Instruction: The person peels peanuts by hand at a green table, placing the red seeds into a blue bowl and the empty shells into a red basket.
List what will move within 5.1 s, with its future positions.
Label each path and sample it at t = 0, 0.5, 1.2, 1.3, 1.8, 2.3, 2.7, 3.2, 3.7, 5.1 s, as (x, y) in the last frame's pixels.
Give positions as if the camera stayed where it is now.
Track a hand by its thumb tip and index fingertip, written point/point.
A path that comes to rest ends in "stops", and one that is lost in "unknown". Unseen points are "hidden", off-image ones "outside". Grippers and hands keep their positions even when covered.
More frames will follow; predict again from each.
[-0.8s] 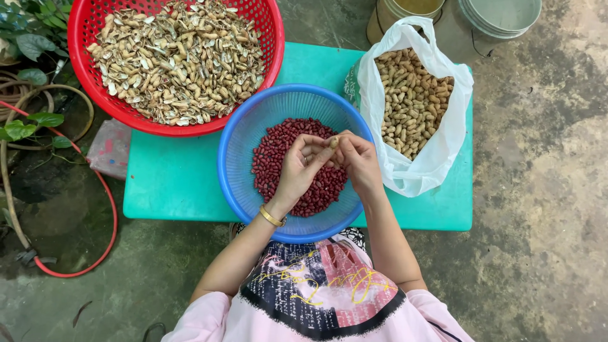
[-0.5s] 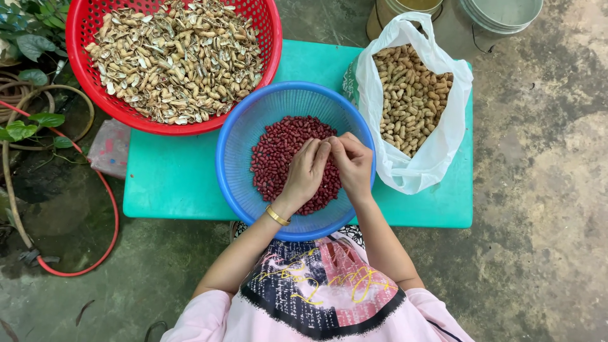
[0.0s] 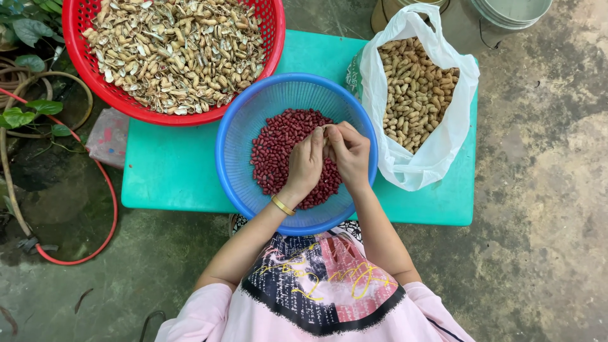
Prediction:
left hand: (320, 131)/(329, 136) (316, 130)/(322, 149) (317, 127)/(321, 143) (316, 128)/(322, 142) (322, 137)/(325, 149) (319, 139)/(320, 146) (319, 133)/(325, 146) (319, 136)/(327, 140) (316, 142)/(324, 145) (323, 135)/(330, 118)
right hand: (331, 130)/(323, 130) (338, 127)/(332, 138) (326, 138)/(324, 139) (331, 137)/(326, 130) (342, 124)/(332, 125) (324, 136)/(320, 137) (328, 135)/(324, 135) (323, 139)/(319, 128) (323, 140)/(317, 138) (336, 133)/(322, 138)

